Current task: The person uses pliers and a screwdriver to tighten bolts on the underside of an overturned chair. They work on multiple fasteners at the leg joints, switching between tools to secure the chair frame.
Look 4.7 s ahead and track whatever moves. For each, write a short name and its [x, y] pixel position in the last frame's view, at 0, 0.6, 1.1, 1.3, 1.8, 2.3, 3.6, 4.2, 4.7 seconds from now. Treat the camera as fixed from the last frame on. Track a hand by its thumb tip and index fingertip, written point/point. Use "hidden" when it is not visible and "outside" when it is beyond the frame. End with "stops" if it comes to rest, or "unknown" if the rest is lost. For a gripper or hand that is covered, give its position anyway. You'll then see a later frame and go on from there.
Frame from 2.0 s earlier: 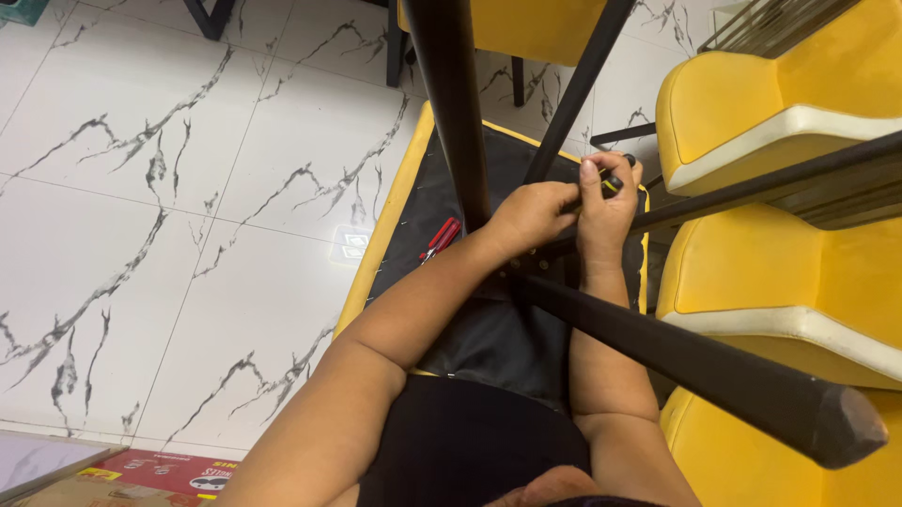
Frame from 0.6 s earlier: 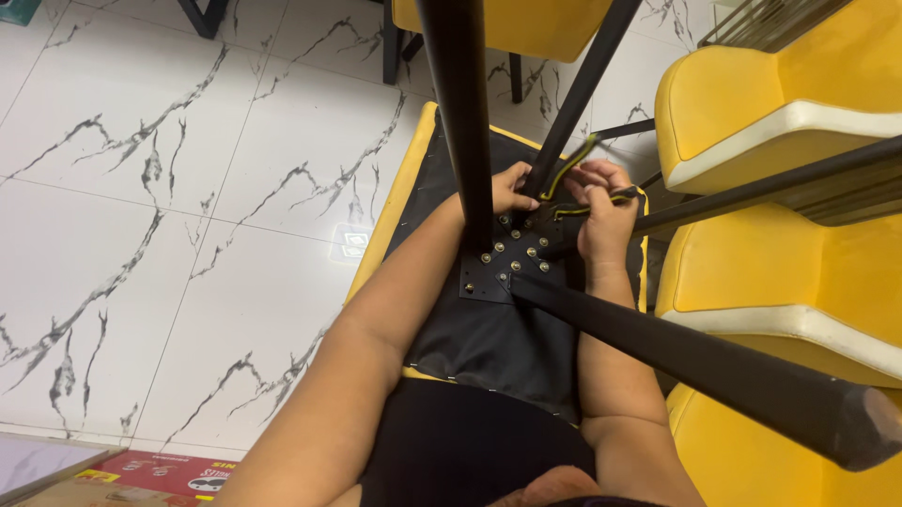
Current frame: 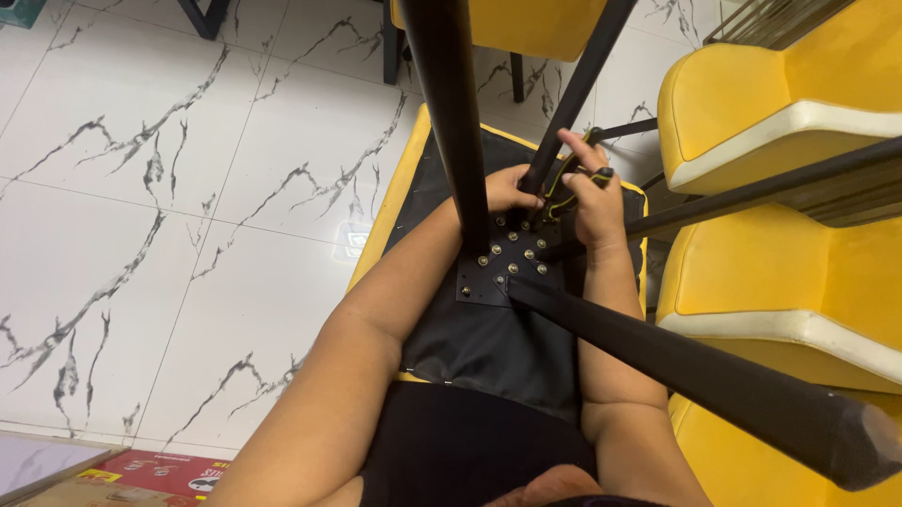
right hand: [571, 183]/[561, 139] [572, 194]/[581, 125] [574, 196]/[582, 127] [573, 197]/[578, 127] [562, 182]/[561, 141] [576, 182]/[575, 173] [576, 189]/[583, 182] [555, 189]/[559, 179] [556, 175]/[560, 162]

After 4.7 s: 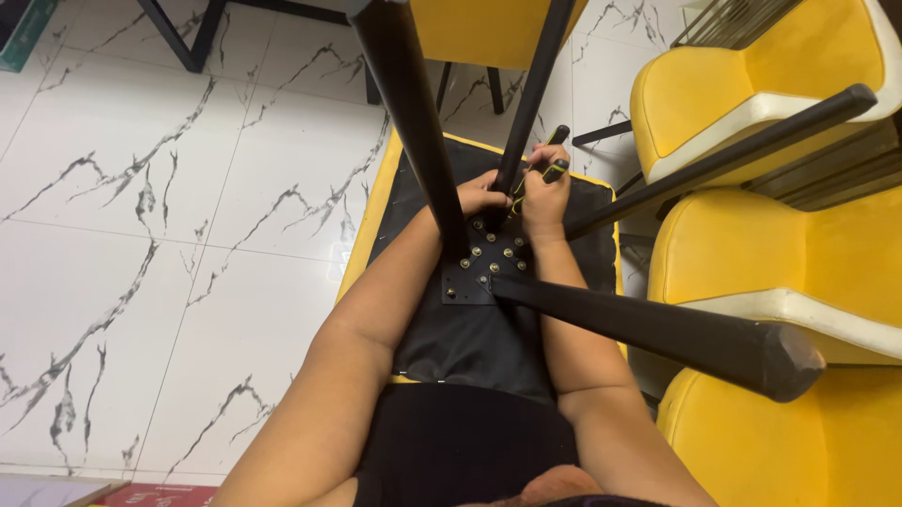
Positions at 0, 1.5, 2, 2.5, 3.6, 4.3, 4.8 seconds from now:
right hand: [531, 174]/[533, 162] [528, 174]/[535, 168] [528, 175]/[532, 162] [524, 189]/[526, 187] [532, 196]/[543, 176] [527, 194]/[534, 178] [541, 184]/[552, 172]

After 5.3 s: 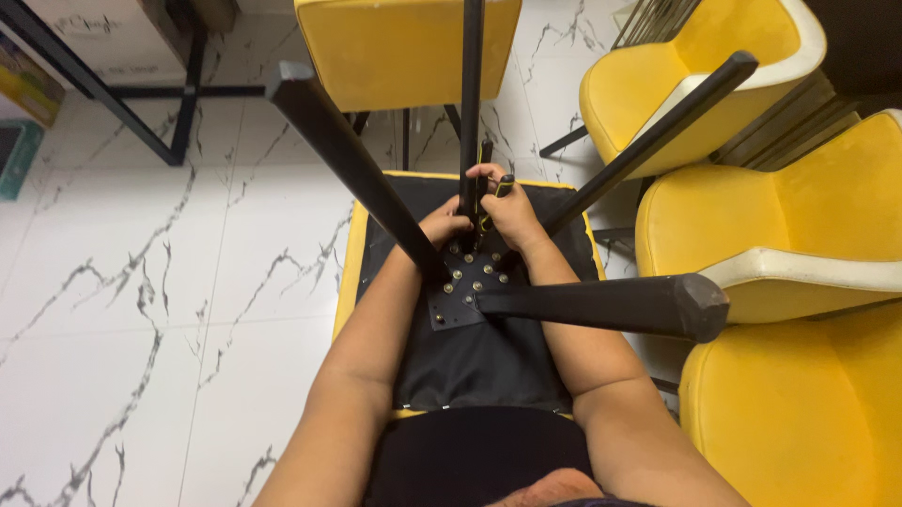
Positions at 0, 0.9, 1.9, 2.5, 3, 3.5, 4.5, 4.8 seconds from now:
black and yellow pliers: [488, 200] [494, 207] [497, 209] [498, 204] [489, 202] [511, 216] [489, 200] [495, 212]
right hand: [484, 202]/[472, 176] [498, 204]/[502, 190] [495, 209]/[497, 198] [498, 201]/[503, 189] [488, 201]/[487, 183] [510, 216]/[519, 203] [485, 200]/[482, 186] [496, 211]/[497, 206]

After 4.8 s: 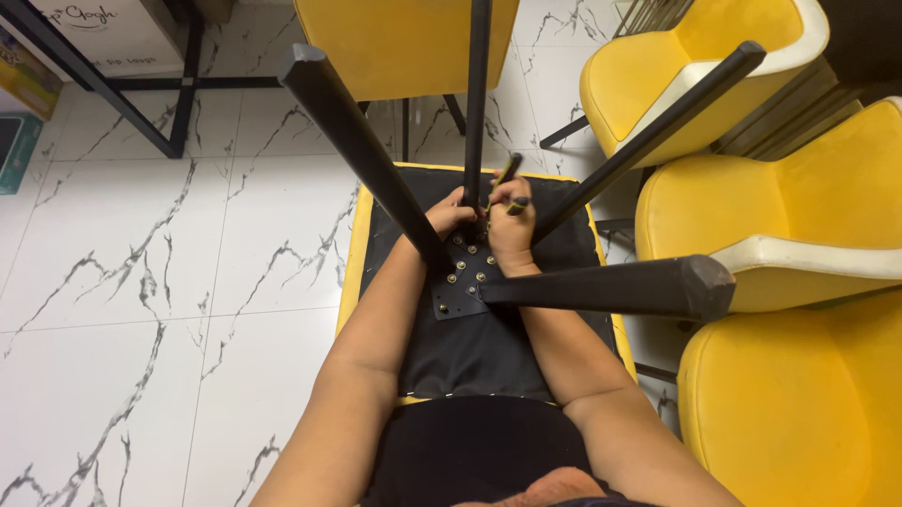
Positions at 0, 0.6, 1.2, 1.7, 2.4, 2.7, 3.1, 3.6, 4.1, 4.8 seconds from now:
black and yellow pliers: [498, 203] [489, 189] [500, 208] [479, 213] [497, 209] [473, 213] [483, 215] [487, 210] [480, 209] [478, 209]
left hand: [474, 216]/[483, 198] [474, 219]/[485, 198] [472, 219]/[485, 199] [469, 207]/[478, 188] [469, 220]/[486, 192] [470, 206]/[478, 196] [472, 206]/[479, 191] [474, 177]/[483, 152] [470, 178]/[476, 160] [438, 149]/[445, 142]
right hand: [498, 202]/[500, 197] [489, 186]/[488, 177] [509, 209]/[505, 189] [482, 211]/[468, 180] [503, 200]/[511, 150] [473, 207]/[453, 153] [491, 209]/[482, 162] [491, 207]/[491, 156] [503, 192]/[484, 135] [491, 175]/[458, 156]

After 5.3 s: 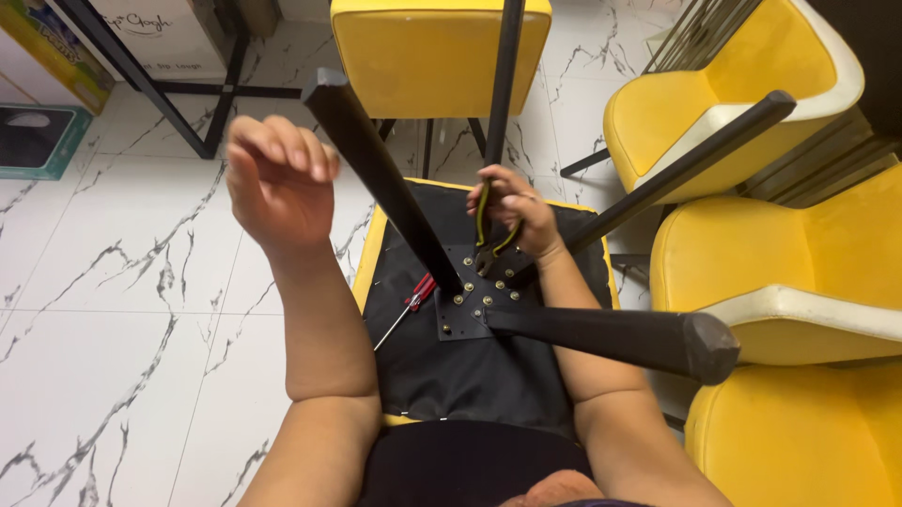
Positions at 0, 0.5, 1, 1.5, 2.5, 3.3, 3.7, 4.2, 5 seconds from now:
left hand: [231, 154]/[276, 161] [326, 486]/[492, 431] outside/[480, 489] [272, 381]/[345, 367] [473, 244]/[485, 223] [480, 240]/[493, 214] [479, 244]/[492, 204] [474, 242]/[485, 220] [478, 244]/[484, 220]
right hand: [508, 201]/[480, 174] [525, 211]/[502, 180] [503, 205]/[473, 179] [514, 209]/[487, 177] [489, 206]/[458, 190] [508, 214]/[484, 190] [490, 220]/[481, 184] [498, 225]/[473, 171] [498, 202]/[468, 176]

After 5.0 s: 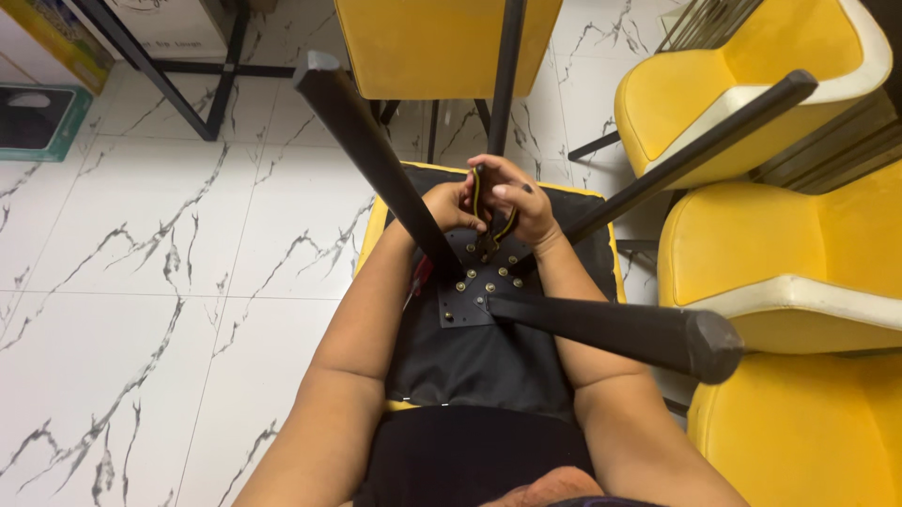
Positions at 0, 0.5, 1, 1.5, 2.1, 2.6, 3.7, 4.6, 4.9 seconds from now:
black and yellow pliers: [489, 221] [484, 222] [500, 231] [493, 222] [485, 217] [491, 222] [494, 224] [507, 236] [494, 228]
right hand: [503, 190]/[472, 163] [490, 196]/[458, 165] [523, 213]/[498, 174] [510, 196]/[483, 162] [497, 185]/[466, 157] [504, 192]/[476, 161] [511, 190]/[483, 160] [531, 220]/[514, 179] [504, 199]/[483, 165]

